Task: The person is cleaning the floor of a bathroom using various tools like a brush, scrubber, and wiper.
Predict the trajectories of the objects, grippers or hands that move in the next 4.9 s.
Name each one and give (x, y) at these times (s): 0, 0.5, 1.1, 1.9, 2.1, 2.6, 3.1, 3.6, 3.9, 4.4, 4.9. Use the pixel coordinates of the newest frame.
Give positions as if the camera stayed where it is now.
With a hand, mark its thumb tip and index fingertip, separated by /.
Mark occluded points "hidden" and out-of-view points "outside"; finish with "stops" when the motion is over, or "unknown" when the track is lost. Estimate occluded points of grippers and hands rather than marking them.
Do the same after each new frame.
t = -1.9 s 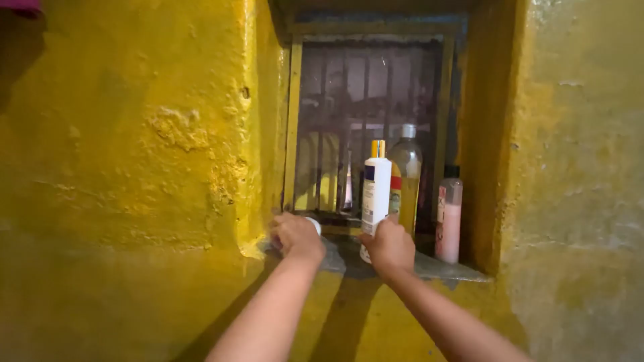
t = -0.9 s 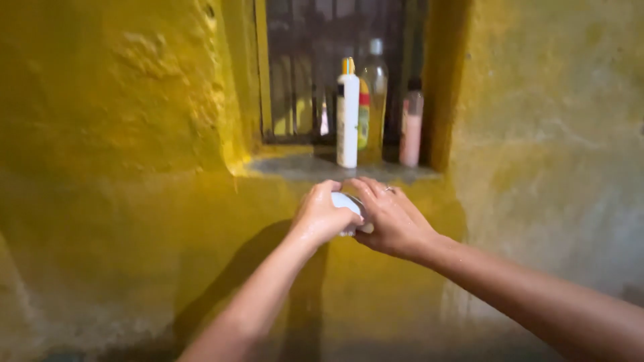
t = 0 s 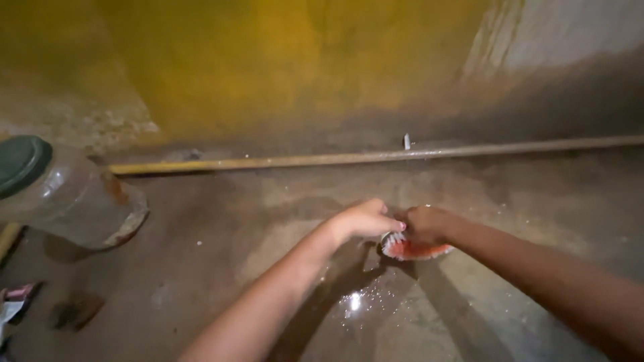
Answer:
orange and white scrub brush: (415, 246) (481, 249) stops
clear plastic jar with green lid: (68, 196) (68, 196) (68, 196) (194, 162) (198, 158) (203, 157) (277, 160) (553, 210) (604, 183) (558, 138) (541, 138)
left hand: (402, 227)/(384, 226) (389, 237)/(387, 222) (282, 136)/(255, 117) (209, 145)/(156, 115) (206, 142)/(168, 117) (213, 125)/(153, 100) (292, 145)/(253, 99) (520, 183)/(495, 120) (591, 164)/(553, 105) (534, 165)/(501, 107) (525, 167)/(494, 111)
right hand: (399, 236)/(391, 217) (405, 227)/(390, 215) (340, 169)/(322, 142) (361, 173)/(347, 151) (370, 168)/(356, 149) (374, 166)/(362, 149) (393, 179)/(397, 131) (504, 237)/(557, 129) (543, 211)/(628, 130) (528, 203)/(568, 124) (523, 193)/(552, 124)

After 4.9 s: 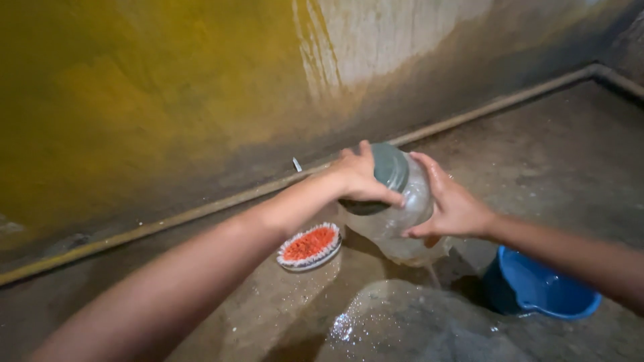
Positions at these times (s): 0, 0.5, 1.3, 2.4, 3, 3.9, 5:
clear plastic jar with green lid: (395, 206) (399, 218) (380, 213) (381, 199) (382, 158) (268, 47) outside
left hand: (400, 204)/(358, 139) (418, 214)/(386, 150) (428, 193)/(405, 145) (424, 188)/(393, 116) (415, 114)/(365, 49) (324, 167)/(205, 66) outside
right hand: (406, 236)/(412, 150) (412, 251)/(424, 169) (474, 217)/(470, 223) (416, 158)/(412, 133) (435, 152)/(412, 159) (371, 95)/(347, 109) outside

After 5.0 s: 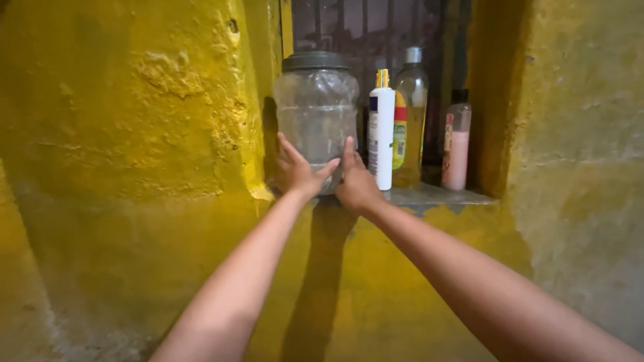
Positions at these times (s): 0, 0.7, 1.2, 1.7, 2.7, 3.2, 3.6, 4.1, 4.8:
bunch of gold and white sachets: hidden hidden hidden outside outside (144, 280) (149, 259) (215, 251) (283, 231)
left hand: (339, 166)/(277, 135) (307, 300)/(313, 276) outside/(302, 331) outside/(230, 336) (176, 339)/(157, 348) (150, 325)/(127, 331) (188, 288)/(187, 282) (244, 285)/(245, 278) (296, 229)/(291, 232)
right hand: (342, 184)/(354, 136) (331, 278)/(331, 275) (357, 343)/(325, 317) (281, 316)/(256, 302) (196, 325)/(178, 320) (200, 312)/(189, 312) (216, 297)/(209, 263) (266, 259)/(267, 259) (318, 258)/(320, 259)

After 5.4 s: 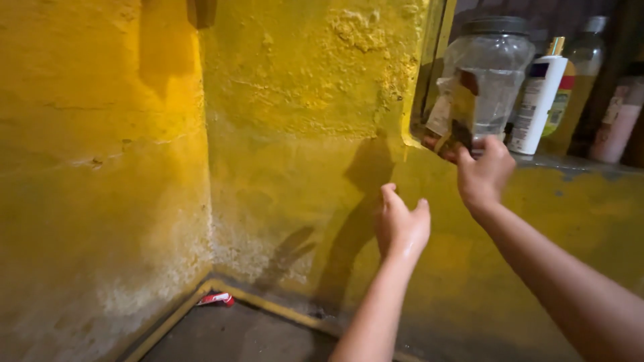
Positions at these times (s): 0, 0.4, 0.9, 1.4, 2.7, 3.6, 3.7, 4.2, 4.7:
bunch of gold and white sachets: (453, 116) (402, 110) (393, 103) (388, 90) hidden hidden hidden hidden hidden
left hand: (425, 203)/(392, 186) (399, 208)/(382, 164) (396, 216)/(381, 178) (374, 224)/(357, 189) outside outside outside unknown
right hand: (460, 145)/(472, 146) (411, 128)/(422, 124) (393, 145)/(404, 138) (387, 137)/(384, 125) outside outside outside unknown

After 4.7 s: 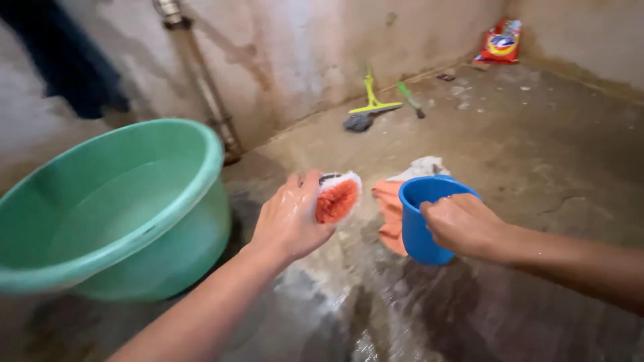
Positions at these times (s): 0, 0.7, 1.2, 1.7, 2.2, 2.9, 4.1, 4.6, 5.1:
orange and white scrub brush: (336, 198) (413, 118) (389, 139) (389, 139) (389, 139) hidden hidden hidden hidden
blue plastic mug: (433, 219) (491, 137) (493, 144) stops
bundle of orange and grey clothes: (401, 206) (401, 206) (401, 206) (479, 140) (596, 89) outside hidden hidden hidden
left hand: (325, 225)/(317, 178) (412, 127)/(405, 106) (449, 163)/(433, 144) (474, 188)/(476, 174) (582, 180)/(573, 140) outside unknown
right hand: (439, 225)/(437, 220) (490, 135)/(492, 132) (493, 127)/(494, 110) (470, 202)/(495, 164) (568, 175)/(608, 147) outside unknown

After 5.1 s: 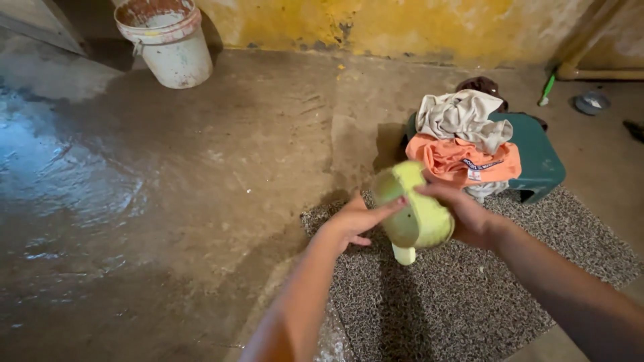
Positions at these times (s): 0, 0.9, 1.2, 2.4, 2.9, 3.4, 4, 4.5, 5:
lime green soap dish: (413, 205) (331, 225) (331, 225) (343, 178) (315, 198) hidden hidden hidden hidden
pale soap bar: (404, 253) (404, 240) (405, 236) (342, 171) (315, 194) hidden hidden hidden hidden
left hand: (405, 202)/(372, 191) (328, 224)/(309, 217) (324, 225)/(305, 211) (316, 220)/(296, 211) (184, 287)/(170, 274) outside unknown
right hand: (415, 196)/(410, 191) (401, 253)/(412, 227) (397, 249)/(412, 233) (336, 196)/(334, 191) (210, 271)/(206, 264) outside unknown

